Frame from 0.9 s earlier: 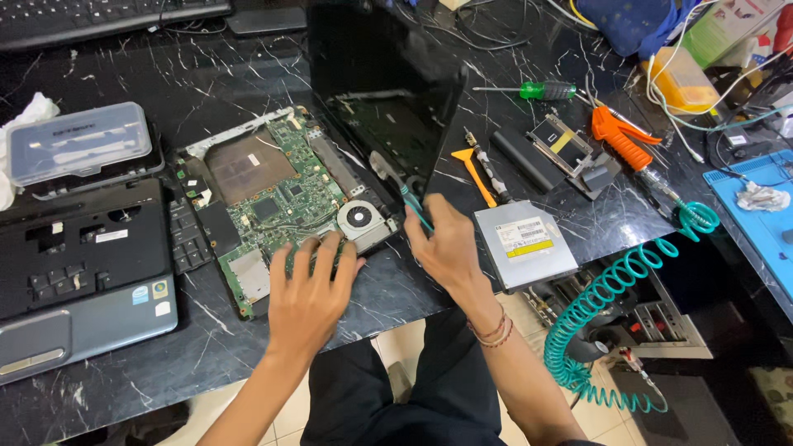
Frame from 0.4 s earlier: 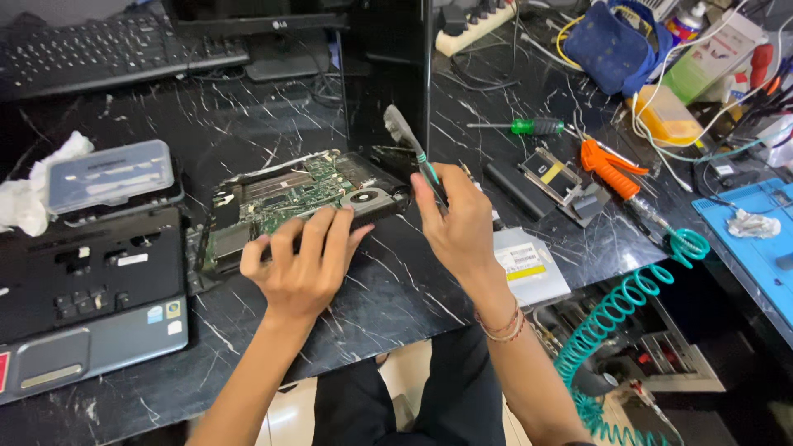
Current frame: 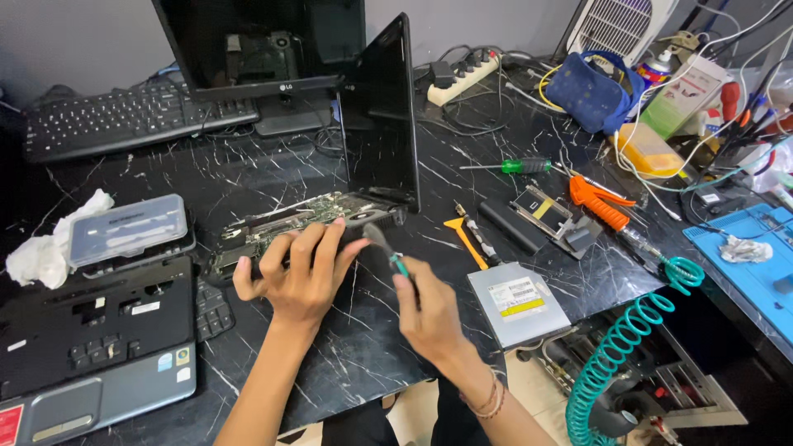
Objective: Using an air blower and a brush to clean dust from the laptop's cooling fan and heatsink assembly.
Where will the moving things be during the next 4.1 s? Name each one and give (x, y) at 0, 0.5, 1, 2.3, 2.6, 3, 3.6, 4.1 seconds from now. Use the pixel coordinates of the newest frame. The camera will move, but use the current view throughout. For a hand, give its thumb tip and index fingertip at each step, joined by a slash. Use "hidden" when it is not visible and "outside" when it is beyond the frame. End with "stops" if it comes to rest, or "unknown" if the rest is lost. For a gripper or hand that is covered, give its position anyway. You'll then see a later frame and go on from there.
open laptop with exposed motherboard: (310, 218) (306, 212) (302, 203) stops
teal-handled toothbrush: (394, 259) (374, 250) (370, 256) (413, 225) (400, 215) (380, 229) (368, 258) (365, 243)
left hand: (358, 239)/(337, 224) (334, 224)/(319, 197) (323, 223)/(310, 204) (327, 224)/(312, 206) (328, 227)/(316, 207) (330, 224)/(322, 205) (328, 221)/(318, 202) (335, 221)/(318, 201)
right hand: (400, 277)/(395, 267) (378, 264)/(372, 258) (377, 272)/(371, 267) (378, 227)/(396, 237) (365, 219)/(386, 228) (374, 240)/(364, 246) (373, 273)/(366, 273) (369, 261)/(365, 266)

